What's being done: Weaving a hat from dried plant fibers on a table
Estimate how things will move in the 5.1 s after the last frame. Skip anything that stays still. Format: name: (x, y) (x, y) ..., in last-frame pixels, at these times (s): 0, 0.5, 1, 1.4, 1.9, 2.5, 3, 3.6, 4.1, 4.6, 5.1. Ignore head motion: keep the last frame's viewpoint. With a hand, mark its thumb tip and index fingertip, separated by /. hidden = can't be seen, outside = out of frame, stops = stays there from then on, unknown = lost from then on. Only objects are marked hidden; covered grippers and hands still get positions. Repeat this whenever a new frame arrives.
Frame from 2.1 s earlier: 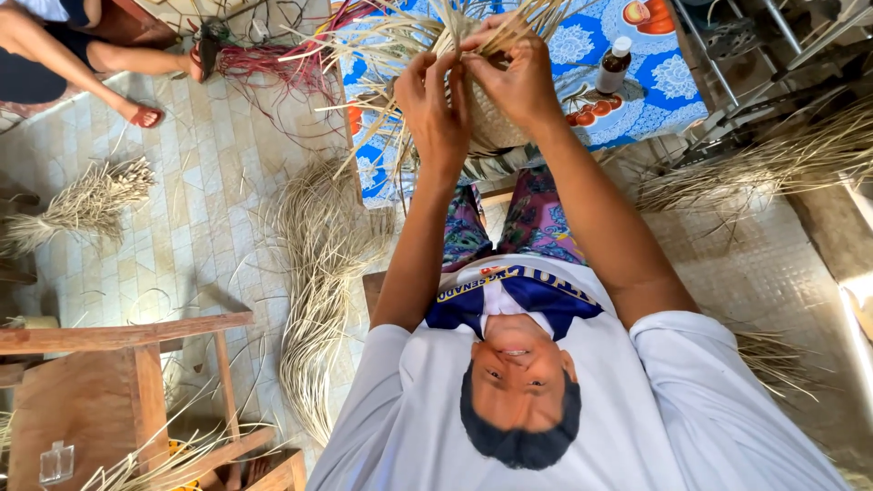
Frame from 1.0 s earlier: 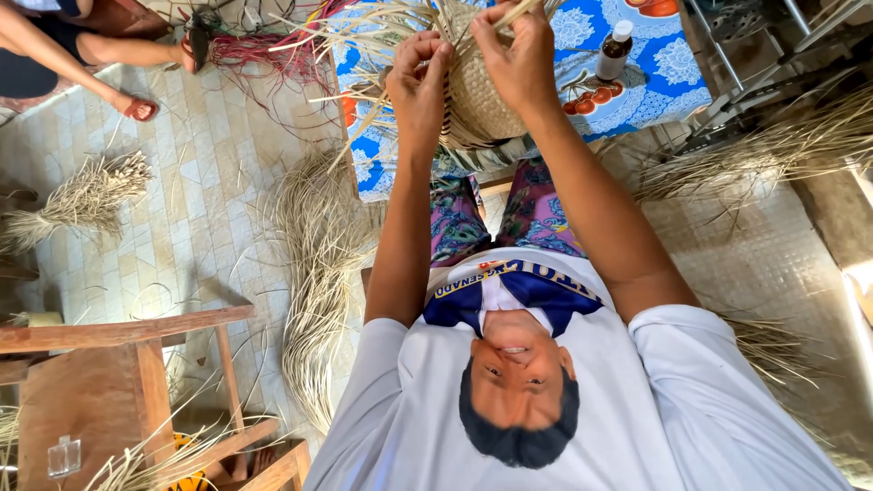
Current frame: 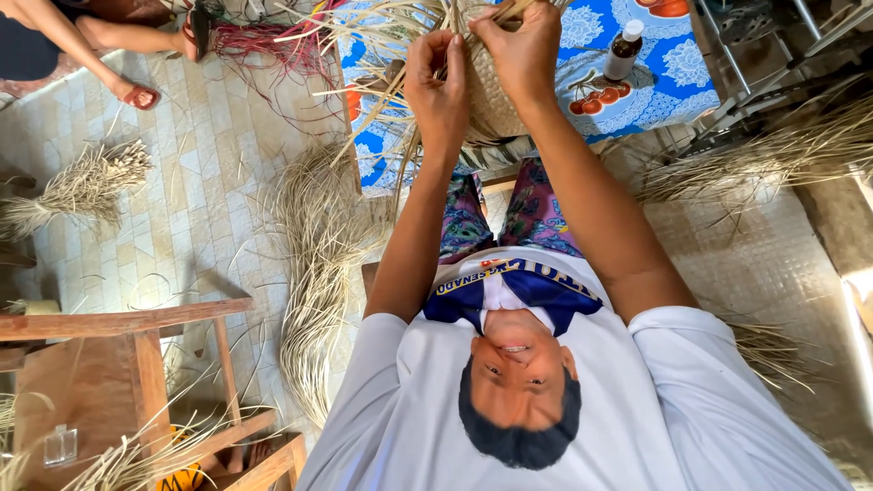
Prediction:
left hand: (456, 41)/(459, 43) (462, 36)/(456, 31) (463, 39)/(450, 32) (464, 38)/(453, 32) (469, 37)/(456, 31) (477, 34)/(462, 33) (471, 32)/(458, 28) (459, 38)/(448, 24) (444, 39)/(450, 34) (452, 40)/(446, 33) (461, 41)/(457, 28)
right hand: (469, 15)/(479, 21) (481, 2)/outside (473, 67)/outside (467, 91)/(465, 32) (462, 81)/(471, 21) (482, 8)/(510, 8) unknown

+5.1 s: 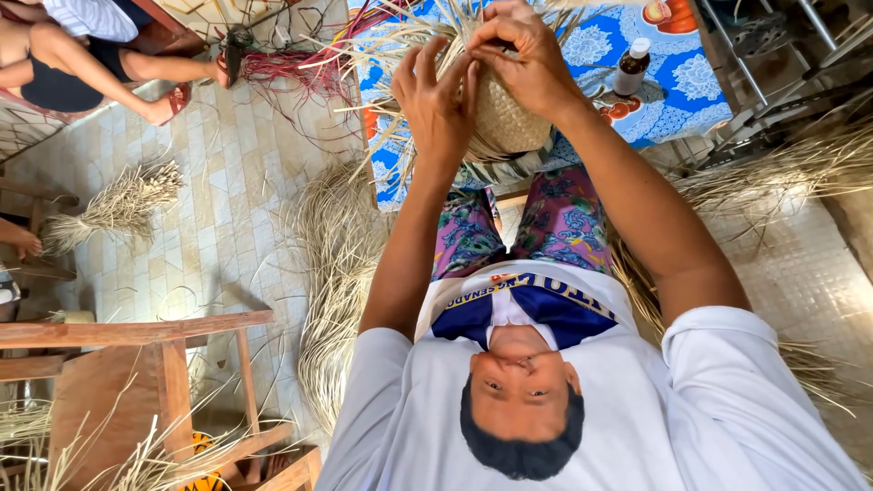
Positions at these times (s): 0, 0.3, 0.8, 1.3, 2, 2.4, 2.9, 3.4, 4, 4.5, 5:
left hand: (475, 63)/(471, 51) (468, 58)/(471, 53) (466, 55)/(458, 42) (469, 57)/(466, 51) (473, 52)/(470, 48) (475, 48)/(474, 48) (467, 47)/(459, 37) (471, 51)/(468, 43) (473, 45)/(471, 38) (471, 36)/(461, 24) (471, 43)/(463, 28)
right hand: (470, 48)/(467, 45) (473, 44)/(482, 44) (523, 24)/(545, 6) (477, 42)/(475, 33) (471, 45)/(470, 43) (474, 35)/(466, 34) (486, 40)/(493, 35) (471, 36)/(472, 33) (468, 32)/(471, 32) (476, 33)/(493, 36) (489, 15)/(488, 5)

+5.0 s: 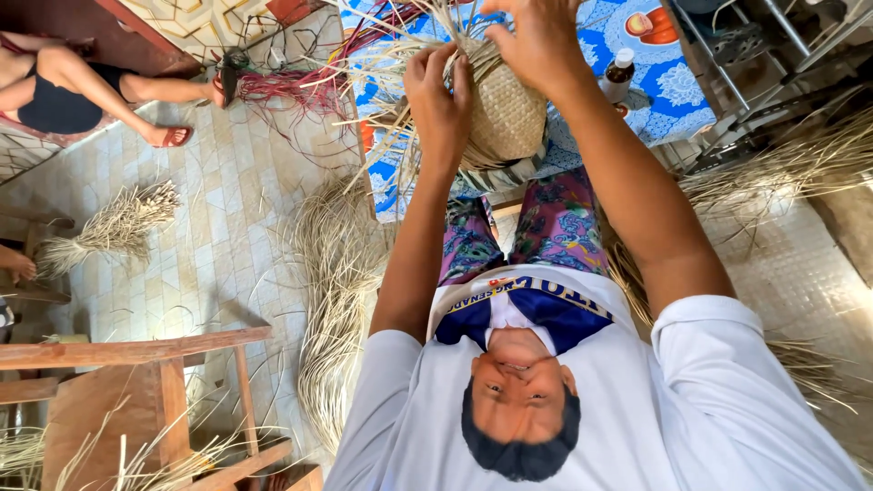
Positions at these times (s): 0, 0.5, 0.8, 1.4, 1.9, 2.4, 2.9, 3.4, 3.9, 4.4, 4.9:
left hand: (464, 60)/(455, 46) (460, 57)/(457, 46) (459, 57)/(458, 52) (469, 54)/(465, 49) (462, 53)/(467, 49) (467, 55)/(460, 51) (470, 48)/(456, 40) (461, 47)/(459, 46) (459, 38)/(465, 46) (465, 38)/(469, 48) (478, 43)/(471, 43)
right hand: (480, 33)/(479, 24) (472, 44)/(465, 40) (466, 50)/(462, 43) (461, 39)/(461, 38) (468, 41)/(482, 46) (464, 69)/(470, 7) (466, 47)/(464, 17) (469, 43)/(465, 42) (471, 34)/(473, 35) (470, 33)/(469, 34) (468, 28)/(467, 27)

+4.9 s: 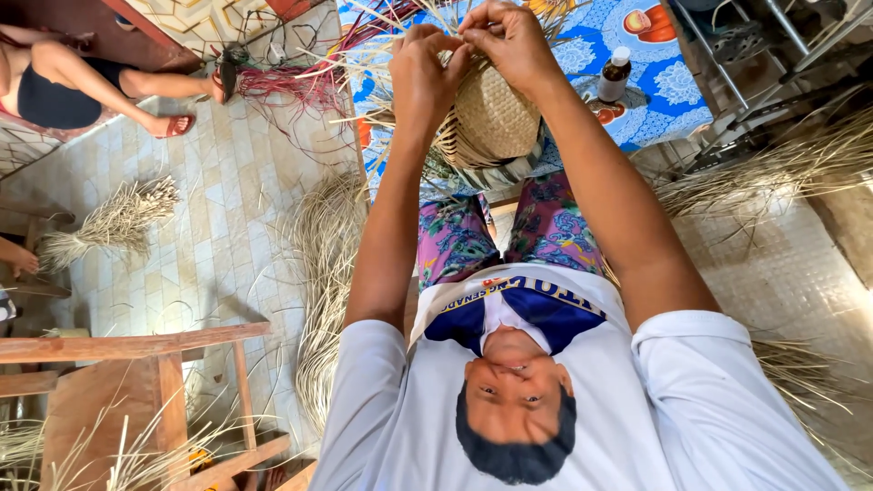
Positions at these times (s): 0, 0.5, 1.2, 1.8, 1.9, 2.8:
left hand: (471, 48)/(464, 47) (454, 38)/(435, 29) (453, 32)/(465, 44) (461, 29)/(461, 36) (459, 29)/(463, 41) (458, 40)/(458, 48)
right hand: (462, 32)/(460, 31) (469, 28)/(480, 31) (459, 35)/(461, 32) (472, 15)/(466, 22) (467, 27)/(470, 28) (457, 66)/(451, 38)

